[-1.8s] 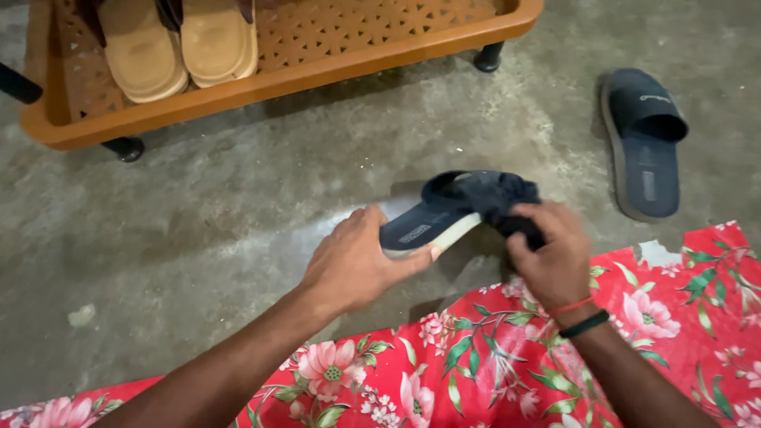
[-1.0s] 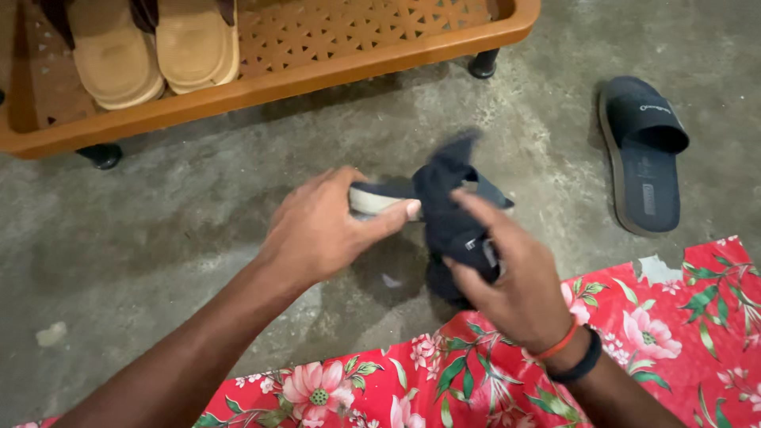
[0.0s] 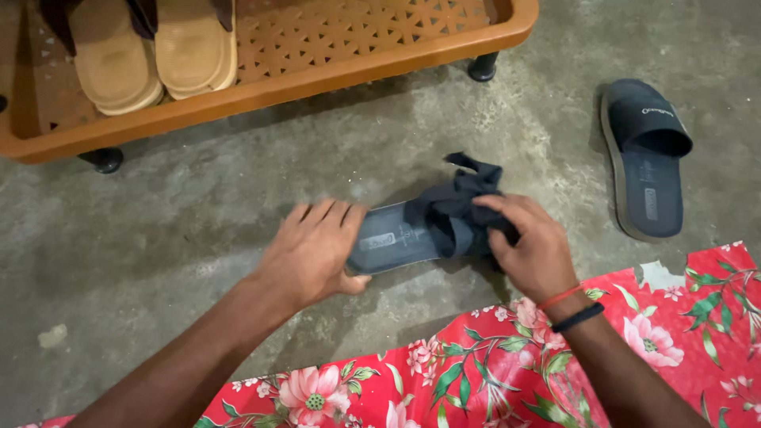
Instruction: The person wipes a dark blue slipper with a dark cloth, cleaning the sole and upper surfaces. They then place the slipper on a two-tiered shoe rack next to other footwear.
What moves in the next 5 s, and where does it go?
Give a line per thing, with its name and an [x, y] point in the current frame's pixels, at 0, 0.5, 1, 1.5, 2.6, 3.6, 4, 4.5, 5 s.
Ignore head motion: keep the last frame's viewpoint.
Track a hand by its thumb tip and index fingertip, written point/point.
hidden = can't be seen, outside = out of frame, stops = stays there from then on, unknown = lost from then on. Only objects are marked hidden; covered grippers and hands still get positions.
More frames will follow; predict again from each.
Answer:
dark blue slipper: [419, 232] [430, 240] [420, 228] [394, 238] [400, 240] [417, 224] [416, 225] [412, 250] [414, 247]
dark cloth: [467, 209] [487, 211] [417, 274] [469, 198] [450, 178] [404, 242] [397, 243] [473, 199] [482, 241]
left hand: [360, 285]/[360, 213] [389, 296]/[365, 233] [391, 241]/[394, 297] [355, 241]/[379, 274] [357, 239]/[399, 278] [368, 236]/[395, 273] [369, 237]/[399, 273] [383, 246]/[398, 291] [388, 244]/[415, 279]
right hand: [492, 231]/[480, 198] [508, 242]/[500, 207] [431, 321]/[422, 283] [476, 198]/[495, 161] [464, 199]/[459, 169] [412, 293]/[390, 257] [399, 287]/[397, 238] [465, 214]/[466, 176] [478, 246]/[481, 215]

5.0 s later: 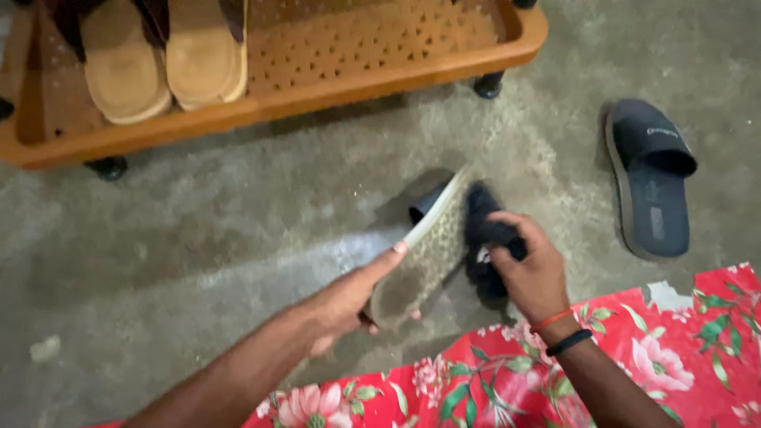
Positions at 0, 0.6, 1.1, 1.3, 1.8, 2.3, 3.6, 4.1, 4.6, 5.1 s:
dark blue slipper: [422, 250] [421, 248] [406, 210] [415, 205] [408, 195] [404, 219] [506, 199] hidden hidden outside
dark cloth: [490, 244] [489, 234] [449, 254] [496, 182] [491, 186] [415, 264] [452, 251] stops
left hand: [397, 247]/[423, 283] [404, 248]/[420, 272] [385, 226]/[402, 248] [382, 237]/[387, 243] [378, 240]/[373, 231] [393, 269]/[380, 255] [423, 282]/[394, 149] unknown
right hand: [486, 249]/[490, 218] [478, 244]/[489, 208] [447, 261]/[442, 222] [471, 201]/[492, 155] [483, 191]/[491, 147] [427, 305]/[408, 254] [551, 335]/[486, 209] unknown

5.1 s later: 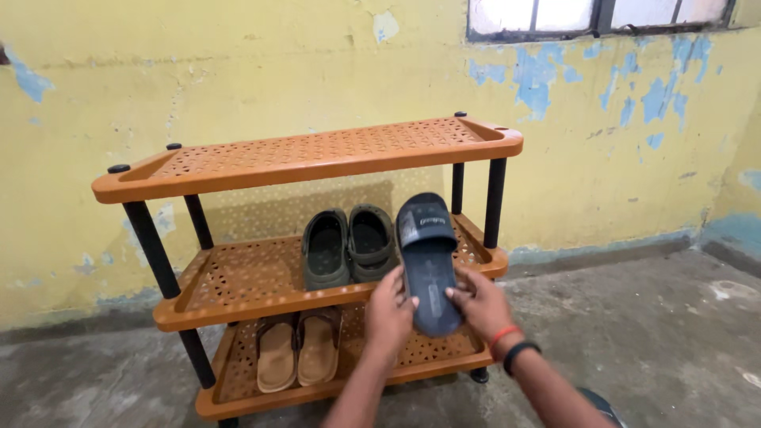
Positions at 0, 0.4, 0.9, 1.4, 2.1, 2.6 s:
dark blue slipper: [429, 264] [420, 314] [408, 352] [406, 365] [398, 347] [396, 329]
left hand: [418, 302]/[403, 265] [406, 363]/[394, 321] [400, 401]/[388, 372] [398, 402]/[394, 381] [393, 367]/[385, 359] [397, 373]/[379, 352]
right hand: [446, 288]/[451, 263] [438, 353]/[441, 331] [433, 394]/[431, 370] [429, 394]/[429, 379] [412, 387]/[420, 353] [409, 375]/[423, 340]

